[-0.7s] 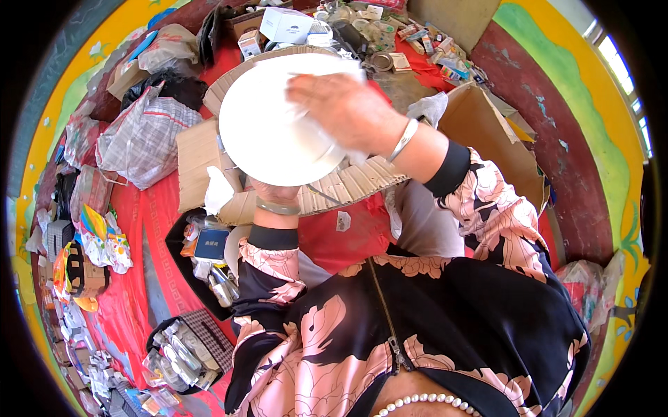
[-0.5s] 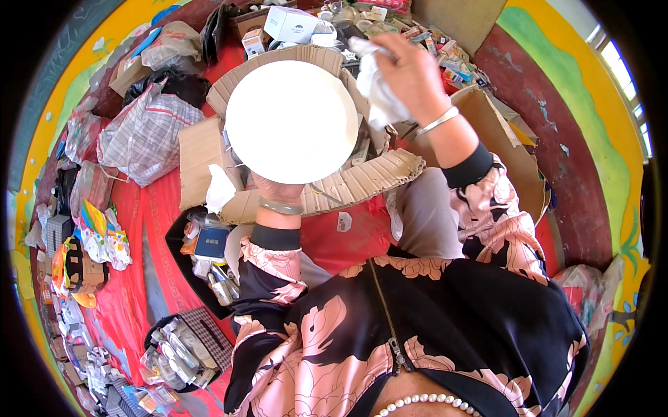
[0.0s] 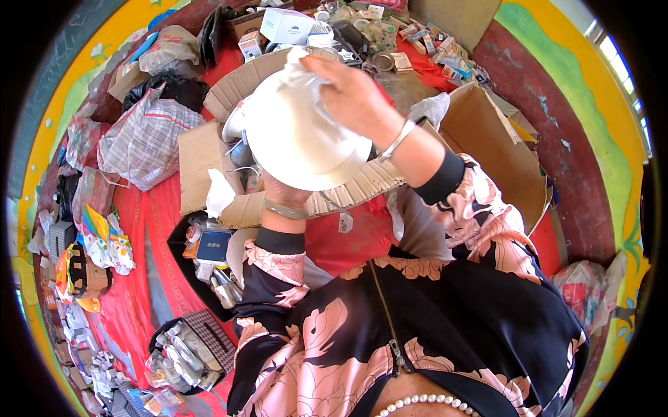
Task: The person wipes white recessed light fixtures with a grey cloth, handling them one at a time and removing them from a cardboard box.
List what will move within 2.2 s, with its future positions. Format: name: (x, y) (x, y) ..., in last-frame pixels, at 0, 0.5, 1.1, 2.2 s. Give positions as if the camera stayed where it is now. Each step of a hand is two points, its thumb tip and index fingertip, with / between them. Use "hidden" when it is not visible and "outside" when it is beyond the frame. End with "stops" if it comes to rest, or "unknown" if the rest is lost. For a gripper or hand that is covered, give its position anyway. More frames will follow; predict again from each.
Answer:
white round recessed light fixture: (303, 130) (298, 132) (291, 125) (294, 128)
light grey wiping cloth: (305, 83) (295, 74) (364, 96) (356, 101)
left hand: (265, 142)/(290, 116) (255, 144)/(283, 118) (249, 148)/(273, 120) (241, 154)/(268, 121)
right hand: (325, 87)/(303, 60) (303, 119)/(272, 90) (363, 77)/(344, 71) (364, 97)/(348, 88)

